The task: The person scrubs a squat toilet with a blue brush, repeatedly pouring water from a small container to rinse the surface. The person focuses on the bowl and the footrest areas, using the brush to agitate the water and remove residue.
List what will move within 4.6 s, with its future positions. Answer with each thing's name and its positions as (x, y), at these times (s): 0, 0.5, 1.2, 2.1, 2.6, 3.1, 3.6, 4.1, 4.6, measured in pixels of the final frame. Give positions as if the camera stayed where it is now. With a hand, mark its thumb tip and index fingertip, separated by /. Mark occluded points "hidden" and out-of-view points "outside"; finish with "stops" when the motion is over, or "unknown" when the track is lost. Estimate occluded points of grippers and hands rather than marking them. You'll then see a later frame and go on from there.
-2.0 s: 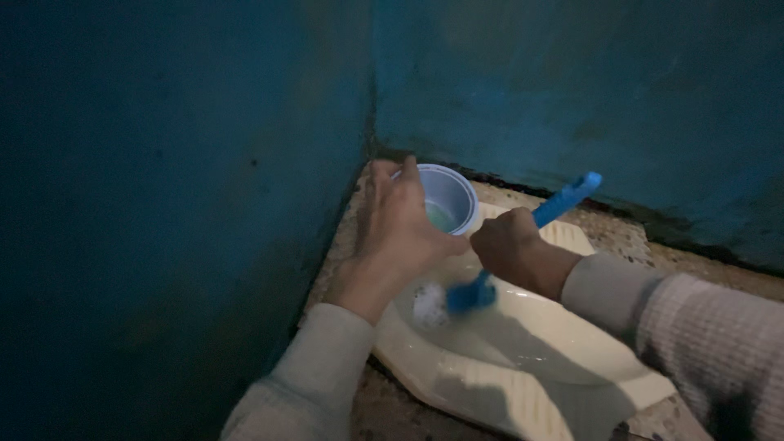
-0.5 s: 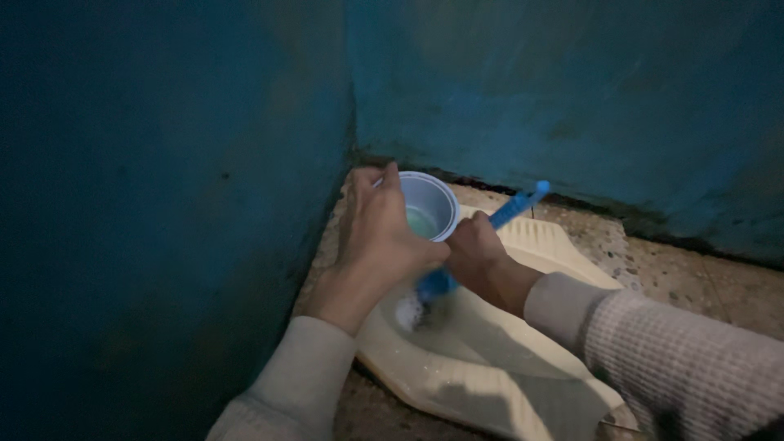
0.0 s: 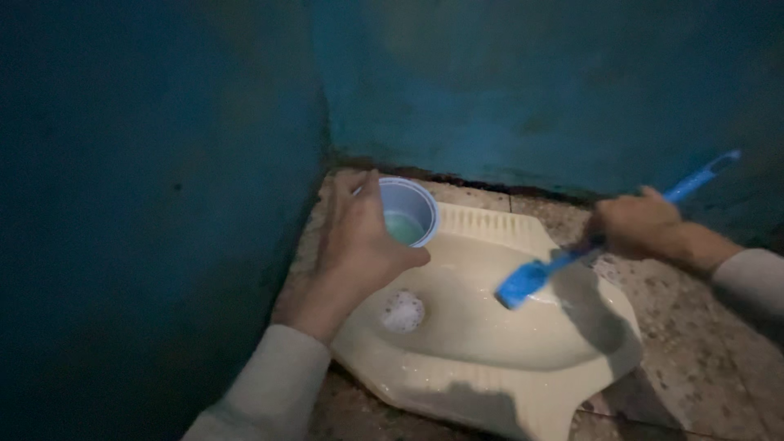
blue toilet brush: (612, 235) (497, 237) (490, 263) (448, 253) (447, 259) (497, 233) (520, 213) (574, 219) (576, 228)
small pale blue plastic container: (398, 216) (422, 212) (400, 227) (328, 287) (334, 296) (349, 316) (352, 319) (345, 316) (338, 314)
left hand: (418, 264)/(367, 174) (442, 262)/(394, 165) (425, 273)/(374, 186) (365, 334)/(304, 246) (367, 347)/(314, 255) (375, 363)/(335, 275) (376, 379)/(345, 266) (490, 168)/(435, 128) (510, 152)/(464, 109)
right hand: (592, 248)/(577, 253) (488, 245)/(468, 245) (474, 276)/(472, 273) (440, 258)/(442, 259) (433, 269)/(434, 265) (476, 247)/(481, 246) (496, 226)/(472, 224) (570, 222)/(556, 216) (560, 218)/(552, 221)

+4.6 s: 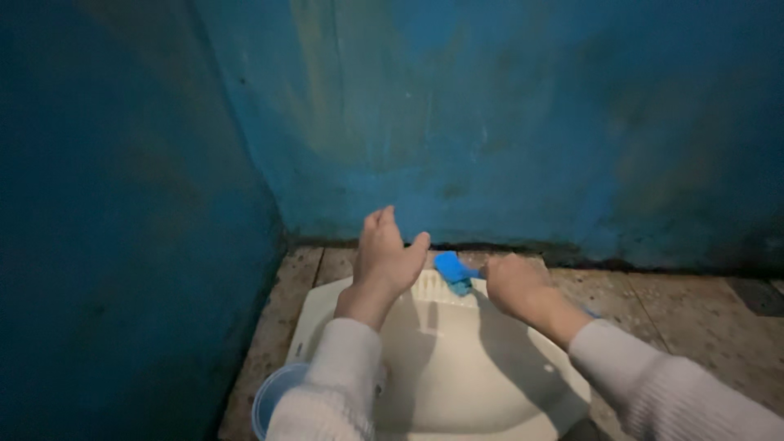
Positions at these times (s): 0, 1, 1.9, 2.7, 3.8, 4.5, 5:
blue toilet brush: (514, 284) (479, 284) (489, 299) (492, 274) (493, 261) (543, 256) (558, 283)
left hand: (424, 233)/(385, 203) (429, 214)/(390, 180) (430, 217)/(391, 183) (434, 222)/(397, 188) (437, 234)/(406, 200) (444, 241)/(413, 207) (453, 241)/(419, 204)
right hand: (497, 278)/(495, 281) (473, 285)/(450, 268) (481, 301)/(453, 286) (482, 275)/(460, 261) (479, 269)/(462, 254) (521, 266)/(498, 257) (537, 290)/(517, 276)

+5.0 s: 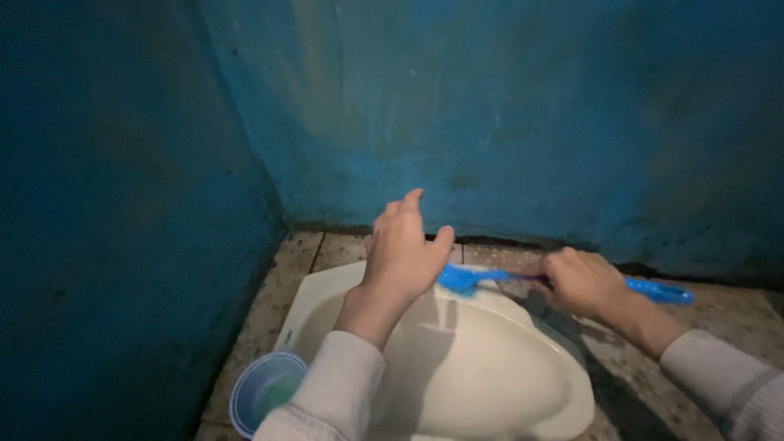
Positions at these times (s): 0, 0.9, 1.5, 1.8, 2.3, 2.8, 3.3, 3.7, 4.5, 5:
blue toilet brush: (561, 281) (567, 280) (562, 271) (561, 277) (556, 270) (558, 271) (563, 256) (551, 258) (558, 251) (554, 259)
left hand: (446, 230)/(412, 189) (451, 232)/(416, 190) (455, 233)/(420, 191) (451, 233)/(417, 191) (448, 235)/(414, 191) (449, 235)/(414, 192) (441, 238)/(408, 196) (436, 240)/(402, 199) stops
right hand: (537, 287)/(517, 270) (536, 285)/(524, 271) (542, 277)/(517, 260) (533, 278)/(514, 264) (530, 274)/(507, 262) (538, 282)/(515, 266) (543, 270)/(521, 258) (534, 264)/(511, 255) (535, 257)/(516, 251) (531, 268)/(518, 258)

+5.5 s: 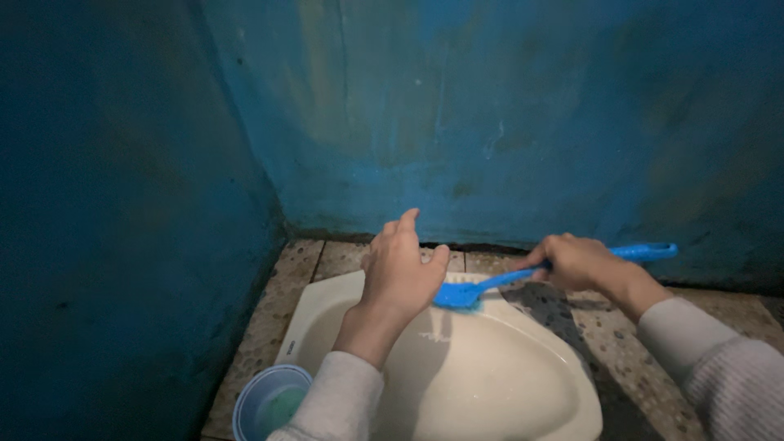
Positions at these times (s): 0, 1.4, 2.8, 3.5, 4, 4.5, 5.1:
blue toilet brush: (552, 266) (506, 256) (437, 267) (383, 288) (369, 278) (383, 271) (383, 284)
left hand: (441, 249)/(406, 210) (408, 245)/(374, 209) (326, 238)/(290, 202) (327, 257)/(295, 221) (338, 254)/(304, 219) (342, 258)/(310, 223) (345, 256)/(315, 219)
right hand: (535, 277)/(516, 268) (485, 264)/(459, 257) (418, 276)/(410, 281) (383, 313)/(383, 317) (361, 294)/(359, 286) (374, 284)/(374, 278) (374, 308)/(378, 300)

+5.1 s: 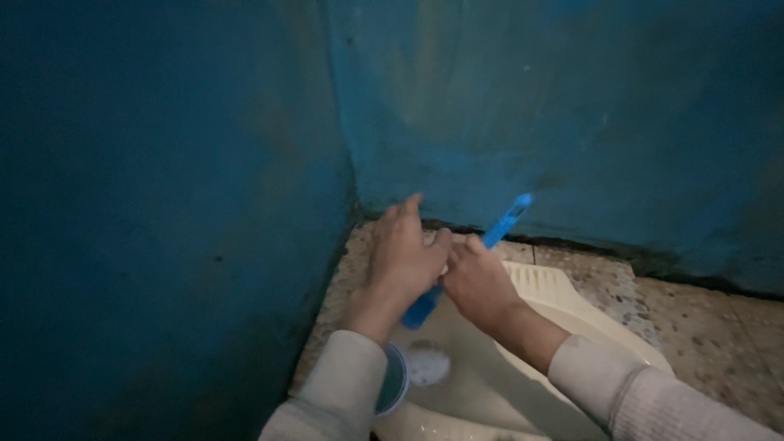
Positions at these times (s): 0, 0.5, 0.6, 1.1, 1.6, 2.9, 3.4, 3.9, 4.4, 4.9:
blue toilet brush: (466, 263) (472, 259) (467, 268) (477, 247) (444, 268) (455, 297) (452, 299) (458, 288) (439, 311) (441, 324)
left hand: (445, 231)/(412, 193) (447, 228)/(413, 190) (448, 227)/(415, 187) (450, 230)/(415, 186) (446, 237)/(412, 196) (442, 244)/(411, 208) (434, 249)/(403, 210) (440, 249)/(408, 208) (444, 249)/(411, 209) (447, 250)/(414, 210)
right hand: (456, 286)/(458, 278) (459, 276)/(458, 273) (462, 287)/(459, 284) (464, 258)/(468, 254) (442, 279)/(435, 261) (452, 310)/(453, 309) (450, 319)/(452, 319) (455, 297)/(454, 296) (446, 327)/(446, 324) (450, 343)/(446, 337)

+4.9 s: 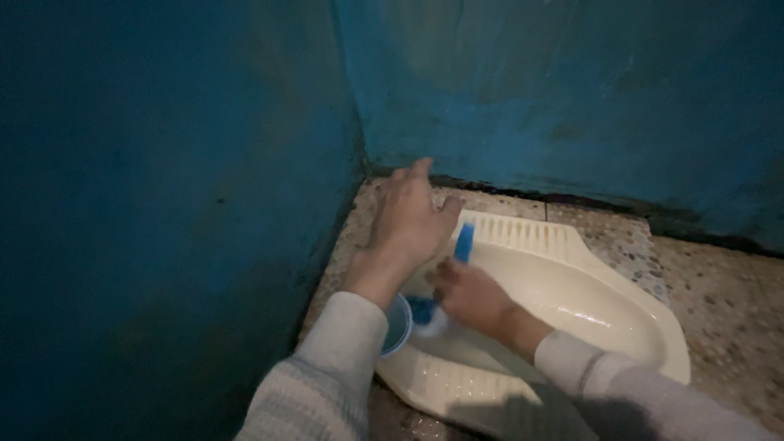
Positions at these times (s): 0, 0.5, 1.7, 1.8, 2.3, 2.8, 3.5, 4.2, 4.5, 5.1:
blue toilet brush: (446, 279) (441, 281) (454, 239) (459, 246) (474, 249) (465, 271) (486, 277) (461, 280) (459, 261) (457, 272)
left hand: (454, 201)/(420, 160) (449, 207)/(418, 166) (443, 210)/(411, 175) (444, 211)/(415, 172) (441, 207)/(411, 170) (433, 198)/(402, 160) (451, 193)/(421, 151) (428, 202)/(400, 163) (422, 207)/(396, 173) (426, 209)/(401, 176)
right hand: (454, 298)/(450, 292) (448, 298)/(445, 289) (454, 254)/(455, 249) (457, 260)/(455, 255) (460, 264)/(450, 253) (456, 276)/(450, 265) (470, 278)/(473, 271) (450, 284)/(453, 278) (438, 260)/(435, 248) (439, 278)/(429, 266)

